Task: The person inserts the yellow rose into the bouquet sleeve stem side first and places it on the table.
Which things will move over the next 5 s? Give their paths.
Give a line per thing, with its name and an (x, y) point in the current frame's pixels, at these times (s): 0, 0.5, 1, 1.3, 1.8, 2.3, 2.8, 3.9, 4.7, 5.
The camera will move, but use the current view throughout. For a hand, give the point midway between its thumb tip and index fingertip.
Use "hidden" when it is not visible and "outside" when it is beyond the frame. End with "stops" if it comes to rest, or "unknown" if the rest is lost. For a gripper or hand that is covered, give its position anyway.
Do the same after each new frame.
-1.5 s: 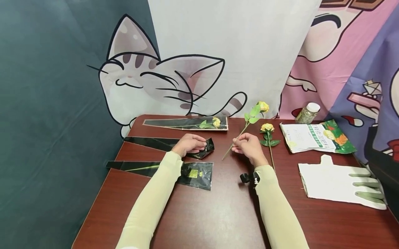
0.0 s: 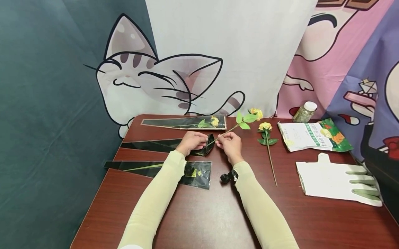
yellow rose: (238, 126) (234, 128) (235, 130) (236, 131) (229, 133) (228, 133) (227, 133) (221, 133) (218, 135) (216, 135)
left hand: (208, 138) (210, 135) (209, 135) (210, 136) (210, 132) (209, 132) (209, 132) (210, 130) stops

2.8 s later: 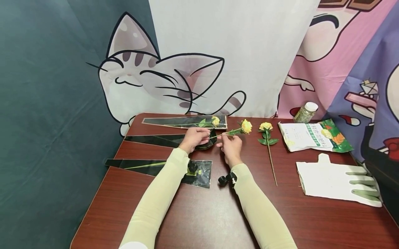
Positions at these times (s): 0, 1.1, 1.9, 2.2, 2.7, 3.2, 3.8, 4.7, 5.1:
yellow rose: (228, 133) (222, 132) (219, 134) (217, 135) (214, 135) (214, 135) (213, 136) (209, 138) (207, 139)
right hand: (223, 133) (221, 132) (220, 133) (219, 133) (214, 134) (221, 132) (220, 131) (216, 132) (222, 129)

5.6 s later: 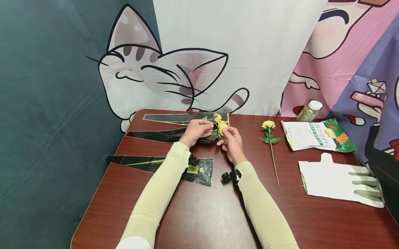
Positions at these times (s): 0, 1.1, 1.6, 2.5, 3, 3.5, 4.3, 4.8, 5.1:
yellow rose: (208, 137) (203, 138) (201, 139) (200, 139) (198, 138) (192, 137) (195, 134) stops
black bouquet sleeve with clear front: (174, 136) (175, 135) (176, 135) (174, 136) (175, 136) (180, 136) (183, 133) stops
left hand: (213, 124) (213, 125) (214, 125) (212, 125) (212, 124) (192, 134) (188, 134) (183, 132) (181, 135)
right hand: (224, 128) (217, 132) (214, 134) (217, 131) (221, 130) (213, 129) (216, 129) (220, 134) (225, 134)

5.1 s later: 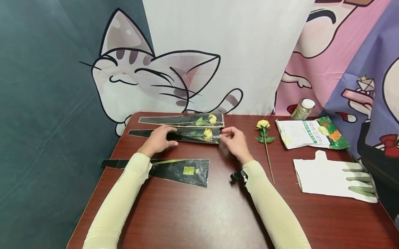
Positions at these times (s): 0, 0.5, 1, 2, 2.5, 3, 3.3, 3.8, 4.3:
black bouquet sleeve with gold label: (163, 169) (163, 169) (163, 177) (168, 174) (174, 170) (171, 173) (169, 172) stops
left hand: (177, 137) (176, 158) (175, 168) (181, 166) (181, 166) (185, 165) (197, 164) (207, 163) (210, 161)
right hand: (220, 134) (212, 144) (202, 157) (211, 165) (214, 168) (215, 167) (216, 166) (214, 166) (210, 167)

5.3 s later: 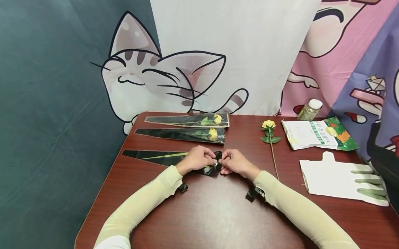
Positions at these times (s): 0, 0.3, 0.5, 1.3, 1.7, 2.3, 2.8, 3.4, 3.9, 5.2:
yellow rose: (271, 142) (271, 142) (271, 142) (271, 142) (271, 142) (271, 142) (271, 143) (270, 143) (267, 144) (246, 129)
right hand: (220, 162) (223, 161) (222, 161) (231, 161) (250, 157) (272, 155) (273, 158) (271, 159) (264, 159) (238, 139)

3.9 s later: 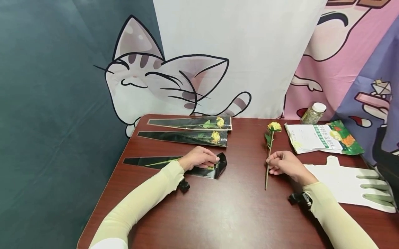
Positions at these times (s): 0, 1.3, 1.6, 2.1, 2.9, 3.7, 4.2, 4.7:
yellow rose: (271, 147) (249, 132) (247, 136) (245, 138) (241, 140) stops
left hand: (218, 161) (221, 162) (221, 162) (222, 158) (223, 152) stops
right hand: (267, 162) (241, 143) (238, 147) (235, 148) (230, 148) (232, 146) stops

